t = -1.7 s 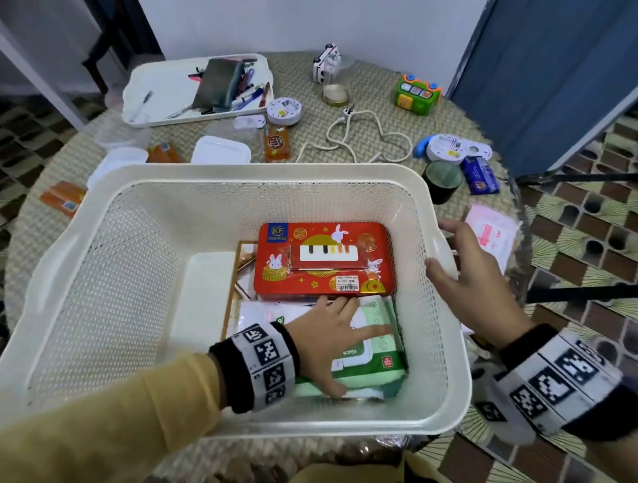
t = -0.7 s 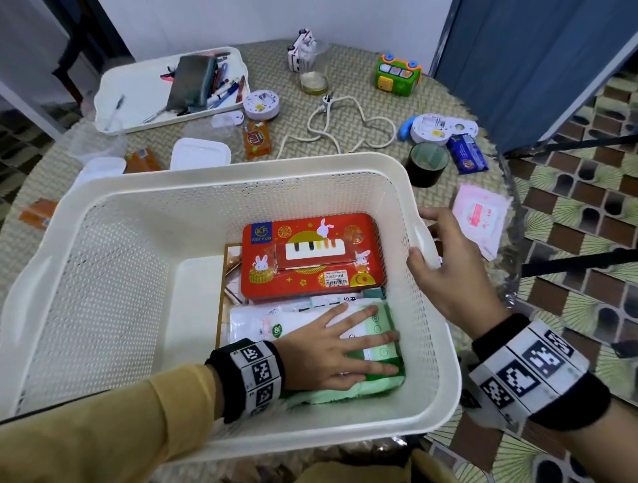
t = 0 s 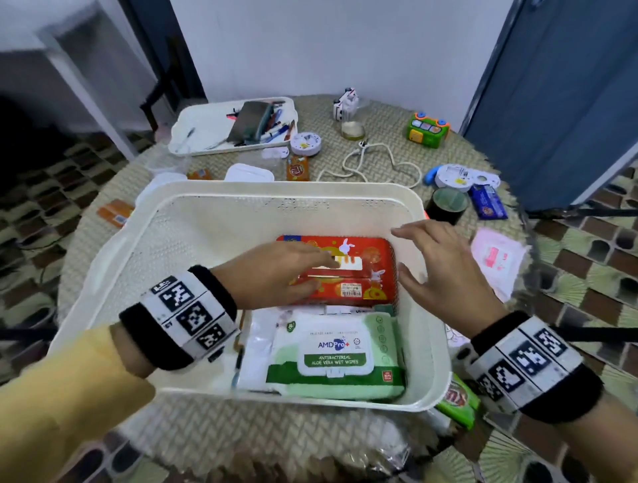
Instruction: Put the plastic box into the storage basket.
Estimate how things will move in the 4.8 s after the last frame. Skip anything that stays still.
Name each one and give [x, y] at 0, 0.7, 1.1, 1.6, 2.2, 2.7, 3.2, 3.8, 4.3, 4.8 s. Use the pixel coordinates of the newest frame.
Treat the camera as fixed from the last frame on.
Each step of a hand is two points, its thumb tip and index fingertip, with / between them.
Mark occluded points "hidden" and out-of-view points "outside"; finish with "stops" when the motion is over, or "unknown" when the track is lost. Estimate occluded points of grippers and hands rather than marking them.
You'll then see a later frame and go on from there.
left hand: [325, 284]/[340, 266] [238, 443]/[235, 385] outside outside outside outside outside outside [22, 228]/[41, 222] [80, 201]/[97, 198]
right hand: [402, 266]/[397, 232] [329, 429]/[296, 395] outside outside outside/[14, 465] outside outside outside/[11, 266] [45, 229]/[70, 224] [89, 215]/[113, 211]

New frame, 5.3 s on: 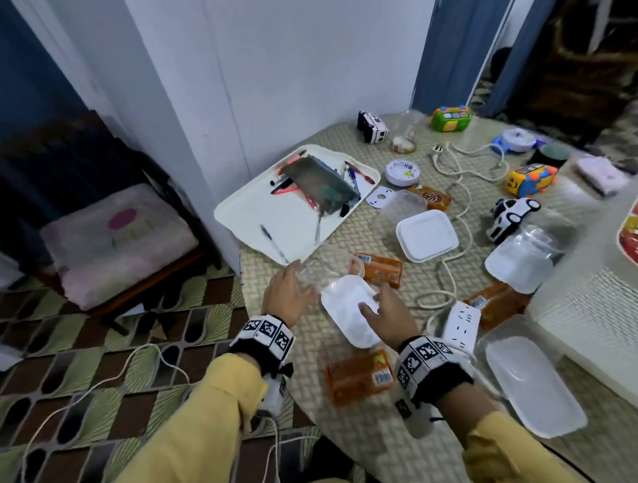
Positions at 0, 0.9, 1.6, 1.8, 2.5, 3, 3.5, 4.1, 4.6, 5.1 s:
clear plastic box: [327, 271] [399, 291] [478, 448] [471, 447] [508, 429] [508, 429] [508, 429] [460, 453] [461, 457] [473, 450]
white plastic box lid: [353, 310] [353, 310] [353, 310] [353, 310] [359, 310] [373, 305] [465, 398] [459, 443] [461, 449] [474, 443]
left hand: [312, 284]/[298, 259] [363, 258]/[358, 262] [427, 408]/[434, 396] [415, 407]/[421, 388] [336, 304]/[332, 282] [347, 278]/[342, 284] [418, 365]/[414, 357] [414, 405]/[406, 395] [414, 399]/[414, 407] [423, 395]/[419, 394]
right hand: [359, 303]/[370, 283] [444, 281]/[449, 286] [539, 465]/[531, 444] [522, 451]/[525, 425] [384, 340]/[394, 321] [407, 316]/[419, 297] [507, 380]/[501, 357] [498, 431]/[496, 407] [500, 428]/[497, 407] [511, 422]/[509, 406]

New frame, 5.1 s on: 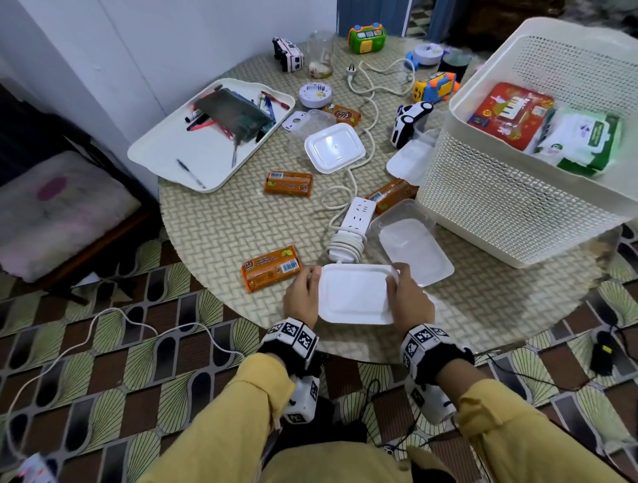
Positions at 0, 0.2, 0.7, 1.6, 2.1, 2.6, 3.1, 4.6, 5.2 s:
clear plastic box: [356, 300] [374, 298] [383, 303] stops
white plastic box lid: [356, 294] [375, 293] [383, 294] [383, 294] [383, 294] [383, 294] [383, 294] [383, 294] hidden
clear plastic box: [403, 231] [403, 231] [404, 231] [417, 227] [379, 267] [378, 279] [378, 286] [378, 286] [378, 293]
white plastic box lid: [416, 252] [416, 252] [416, 252] [416, 252] [416, 252] [416, 252] [416, 252] [388, 261] [378, 285]
left hand: [318, 268]/[320, 272] [332, 268]/[331, 264] [397, 242]/[376, 240] [395, 222]/[374, 213] [337, 269]/[333, 258] [335, 267]/[328, 253] [389, 211]/[388, 201] [356, 226]/[353, 230] [343, 252]/[342, 261]
right hand: [389, 277]/[393, 268] [414, 275]/[419, 267] [420, 230]/[432, 212] [446, 226]/[463, 210] [431, 273]/[434, 256] [432, 274]/[433, 261] [444, 272]/[448, 279] [430, 243]/[424, 248] [411, 254]/[410, 266]

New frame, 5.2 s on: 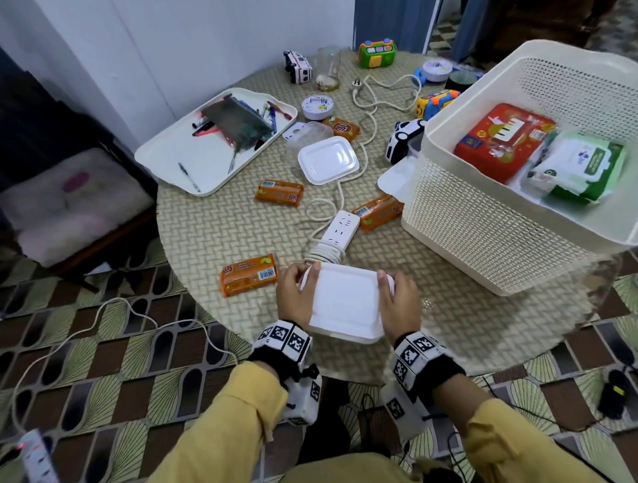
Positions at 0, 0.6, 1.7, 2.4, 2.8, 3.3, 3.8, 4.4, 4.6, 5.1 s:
clear plastic box: [344, 329] [344, 329] [352, 324] [355, 301] [423, 213] [565, 97] [593, 64] [525, 118] [515, 126] [488, 168]
white plastic box lid: hidden hidden [353, 319] [355, 298] [425, 207] [575, 88] [621, 49] [555, 100] [548, 106] [522, 146]
clear plastic box: [346, 309] [348, 308] [467, 328] [459, 313] [536, 230] outside outside [592, 74] [572, 87] [550, 110]
white plastic box lid: [346, 301] [348, 300] [469, 322] [462, 307] [542, 223] outside outside [599, 64] [579, 78] [558, 100]
left hand: [315, 264]/[313, 273] [314, 262]/[313, 271] [365, 329]/[349, 282] [349, 257]/[343, 254] [399, 161]/[391, 156] [525, 39]/[502, 32] [551, 15]/[517, 19] [494, 90]/[470, 99] [479, 108]/[467, 113] [482, 150]/[454, 158]
right hand: [382, 272]/[383, 284] [376, 270]/[382, 281] [492, 294]/[489, 287] [500, 281]/[506, 276] [597, 191]/[597, 192] outside outside [578, 34]/[586, 29] [555, 52]/[560, 48] [532, 97]/[524, 82]

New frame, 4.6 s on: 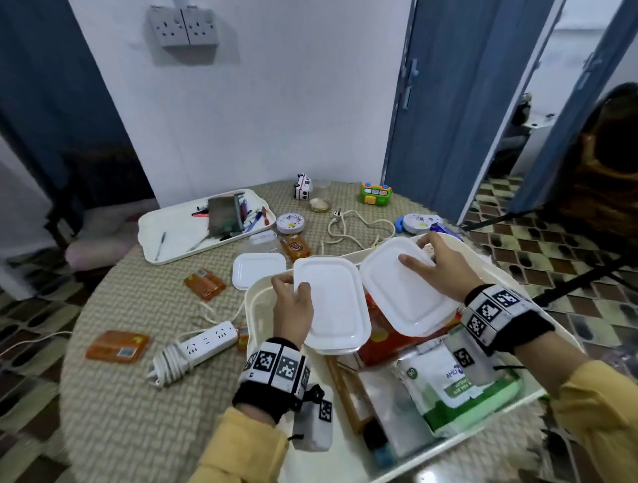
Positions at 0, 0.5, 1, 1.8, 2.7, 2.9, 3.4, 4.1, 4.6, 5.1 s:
clear plastic box: [332, 309] [324, 338] [317, 360] [318, 377] [311, 392] stops
white plastic box lid: [332, 304] [332, 331] [328, 350] [326, 367] [332, 366] [332, 366] hidden hidden hidden hidden
clear plastic box: [411, 292] [409, 304] [407, 307] [409, 306] [396, 321] [371, 330] [319, 377] [310, 372] stops
white plastic box lid: [411, 286] [408, 299] [406, 303] [407, 301] [394, 316] [368, 326] [315, 369] [307, 364] stops
left hand: [303, 280]/[295, 280] [320, 318]/[289, 315] [309, 340]/[285, 326] [337, 357]/[297, 336] [319, 322]/[301, 309] [302, 301]/[284, 283] [270, 393]/[257, 354] [264, 389]/[254, 359] [261, 391]/[246, 360] [192, 426]/[189, 404]
right hand: [400, 254]/[417, 251] [389, 286]/[398, 268] [387, 291]/[395, 274] [388, 290]/[395, 272] [379, 303]/[379, 288] [360, 305]/[358, 298] [329, 344]/[325, 335] [317, 412]/[291, 384] [310, 377]/[294, 365] [208, 354]/[197, 351]

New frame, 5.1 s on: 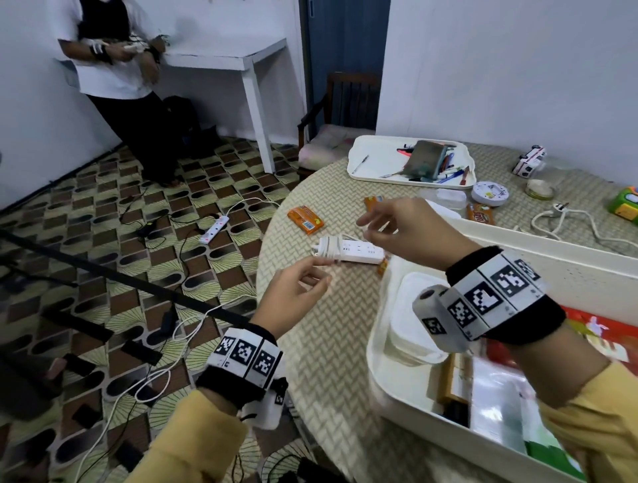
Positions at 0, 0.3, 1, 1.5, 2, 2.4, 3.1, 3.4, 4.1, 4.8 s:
left hand: [327, 276]/[331, 262] [250, 281]/[255, 267] [220, 318]/[226, 307] [237, 278]/[242, 273] [237, 222]/[244, 221] [254, 208]/[263, 208] [310, 188]/[319, 191] [338, 180]/[346, 184] [377, 172]/[384, 176] [424, 193]/[438, 195]
right hand: [362, 233]/[356, 227] [263, 244]/[264, 235] [250, 320]/[257, 305] [259, 283]/[266, 274] [253, 228]/[266, 228] [271, 218]/[285, 220] [321, 204]/[332, 210] [339, 196]/[348, 203] [375, 193]/[385, 200] [426, 197]/[434, 218]

